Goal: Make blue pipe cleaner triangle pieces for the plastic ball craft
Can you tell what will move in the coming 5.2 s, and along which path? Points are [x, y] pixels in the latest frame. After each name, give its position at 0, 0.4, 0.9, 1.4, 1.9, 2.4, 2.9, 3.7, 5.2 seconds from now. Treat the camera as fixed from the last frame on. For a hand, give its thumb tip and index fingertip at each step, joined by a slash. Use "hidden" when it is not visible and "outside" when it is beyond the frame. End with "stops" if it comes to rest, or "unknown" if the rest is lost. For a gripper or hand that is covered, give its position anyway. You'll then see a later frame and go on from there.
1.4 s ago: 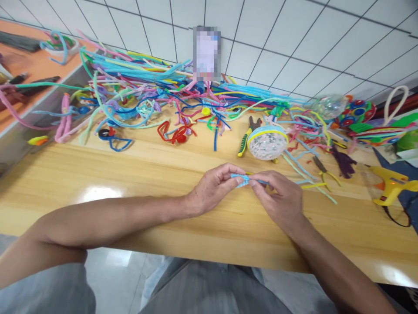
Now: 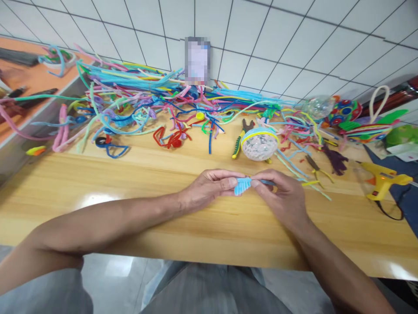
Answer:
blue pipe cleaner triangle piece: [242, 185] [243, 187] [243, 188] [241, 184] [239, 184] [242, 182] [241, 181] [240, 189] [236, 193]
left hand: [240, 183]/[244, 178] [241, 185]/[245, 179] [240, 186]/[237, 183] [247, 193]/[237, 183] [244, 184]/[238, 183] [243, 183]/[237, 180] [243, 182]/[236, 180] [240, 192]/[237, 190] [239, 192]/[236, 197]
right hand: [254, 180]/[250, 182] [255, 184]/[248, 184] [257, 185]/[246, 185] [255, 186]/[241, 183] [252, 187]/[239, 186] [249, 182]/[246, 179] [248, 183]/[245, 182] [243, 188]/[241, 192] [250, 185]/[246, 188]

